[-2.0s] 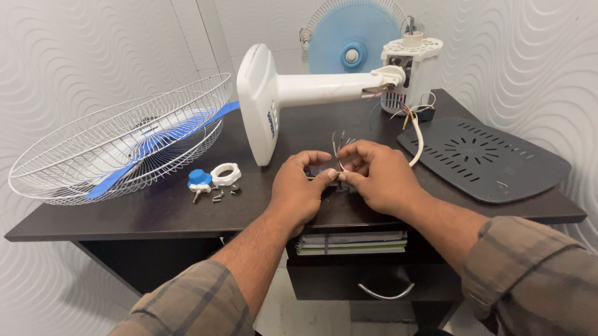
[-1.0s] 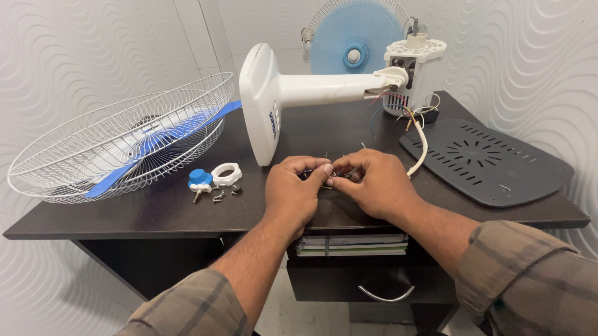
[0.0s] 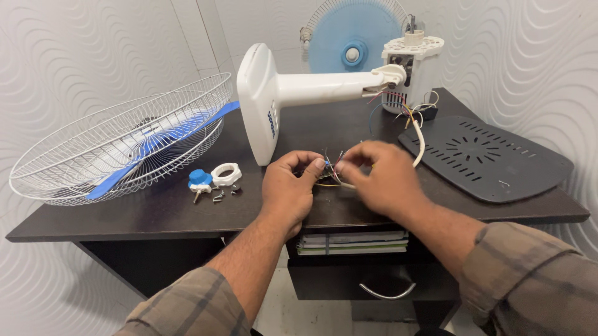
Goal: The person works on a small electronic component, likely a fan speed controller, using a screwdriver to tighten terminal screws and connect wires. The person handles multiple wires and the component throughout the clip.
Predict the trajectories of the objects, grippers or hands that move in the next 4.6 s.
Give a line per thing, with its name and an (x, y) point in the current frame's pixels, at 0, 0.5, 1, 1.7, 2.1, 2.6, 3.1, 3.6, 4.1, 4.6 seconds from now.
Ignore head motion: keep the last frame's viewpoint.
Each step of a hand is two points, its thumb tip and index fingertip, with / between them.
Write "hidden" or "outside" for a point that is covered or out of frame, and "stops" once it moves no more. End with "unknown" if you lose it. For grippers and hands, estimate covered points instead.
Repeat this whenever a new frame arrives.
small white insulating sleeve: (408, 174) (408, 174) (408, 174) (398, 150) (392, 136) (354, 154) (356, 157) (367, 142) hidden hidden
left hand: (323, 160)/(326, 161) (325, 174)/(325, 168) (328, 169)/(324, 174) (324, 169)/(321, 175) (322, 172)/(319, 172) (326, 168)/(314, 158) (333, 170)/(327, 167) (337, 165)/(334, 168) (338, 171)/(337, 173) (337, 173)/(333, 173)
right hand: (340, 168)/(348, 164) (411, 158)/(402, 157) (421, 176)/(406, 153) (412, 174)/(421, 170) (391, 139)/(394, 144) (359, 156)/(352, 152) (354, 162)/(351, 159) (369, 159)/(365, 155) (347, 171)/(345, 152) (349, 168)/(353, 169)

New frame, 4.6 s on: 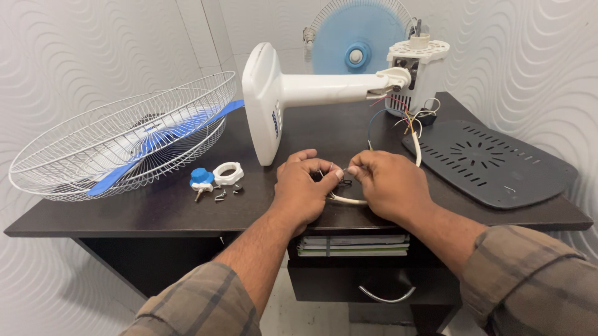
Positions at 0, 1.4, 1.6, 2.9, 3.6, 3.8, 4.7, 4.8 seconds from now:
right hand: (352, 170)/(356, 170) (351, 168)/(354, 164) (353, 168)/(358, 172) (349, 170)/(353, 173) (350, 170)/(352, 161) (347, 174)/(348, 166) (380, 152)/(370, 145) (377, 162)/(368, 149)

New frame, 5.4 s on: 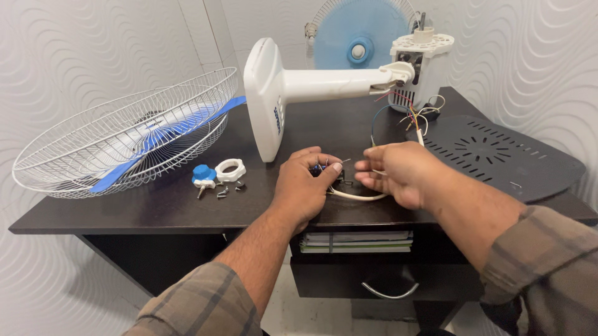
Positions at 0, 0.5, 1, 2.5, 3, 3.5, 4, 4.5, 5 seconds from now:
small white insulating sleeve: (378, 173) (368, 170) (368, 149) (354, 157) (353, 158) (350, 158) (353, 155) hidden hidden
right hand: (368, 151)/(362, 156) (373, 168)/(362, 149) (368, 154)/(360, 143) (363, 153)/(360, 148) (361, 152)/(358, 148) (360, 153)/(357, 149) (363, 149)/(360, 146) (354, 162)/(351, 154) (350, 158)/(351, 163)

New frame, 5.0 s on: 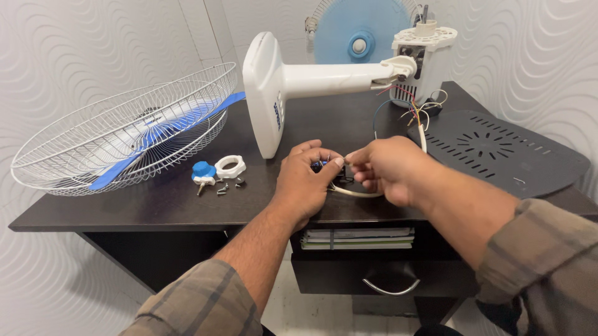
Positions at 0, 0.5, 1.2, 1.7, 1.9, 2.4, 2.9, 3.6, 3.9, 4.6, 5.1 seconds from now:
right hand: (349, 156)/(350, 161) (364, 142)/(355, 144) (348, 163)/(346, 154) (354, 148)/(355, 170) (364, 140)/(357, 156) (351, 154)/(356, 147) (355, 162)/(354, 162) (359, 137)/(362, 143) (350, 166)/(350, 160) (356, 152)/(356, 139) (351, 159)/(351, 157)

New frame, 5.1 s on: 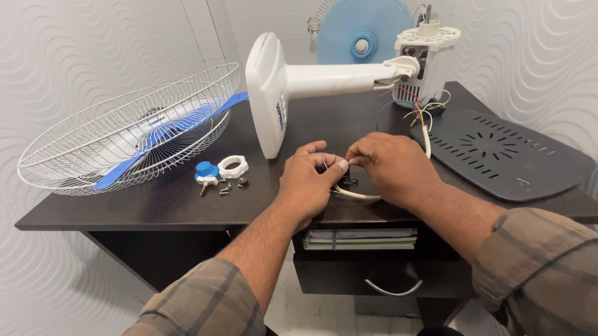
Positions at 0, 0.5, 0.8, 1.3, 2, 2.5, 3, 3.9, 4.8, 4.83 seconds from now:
right hand: (352, 160)/(352, 158) (353, 153)/(361, 164) (368, 135)/(376, 157) (355, 162)/(356, 157) (351, 147)/(363, 164) (357, 160)/(357, 158) (352, 159)/(355, 163) (346, 167)/(343, 159) (358, 165)/(365, 148) (360, 162)/(368, 146)

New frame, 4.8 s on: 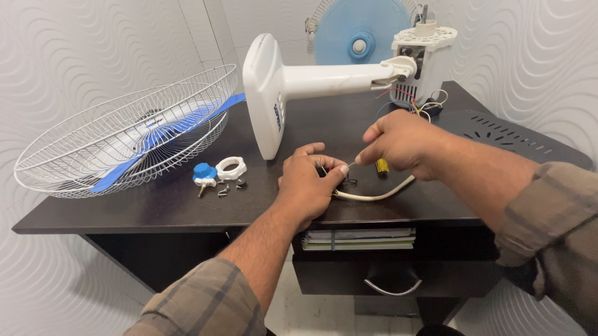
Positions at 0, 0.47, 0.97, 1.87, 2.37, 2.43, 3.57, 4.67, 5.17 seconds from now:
small white insulating sleeve: hidden (387, 153) (366, 150) (364, 152) (361, 153) (361, 153) (361, 154) (353, 160) (349, 165)
right hand: (360, 162)/(368, 146) (384, 141)/(376, 130) (373, 139)/(381, 138) (371, 140)/(380, 138) (367, 140)/(377, 138) (367, 140)/(377, 138) (366, 139)/(378, 136) (355, 146)/(371, 139) (353, 152)/(364, 143)

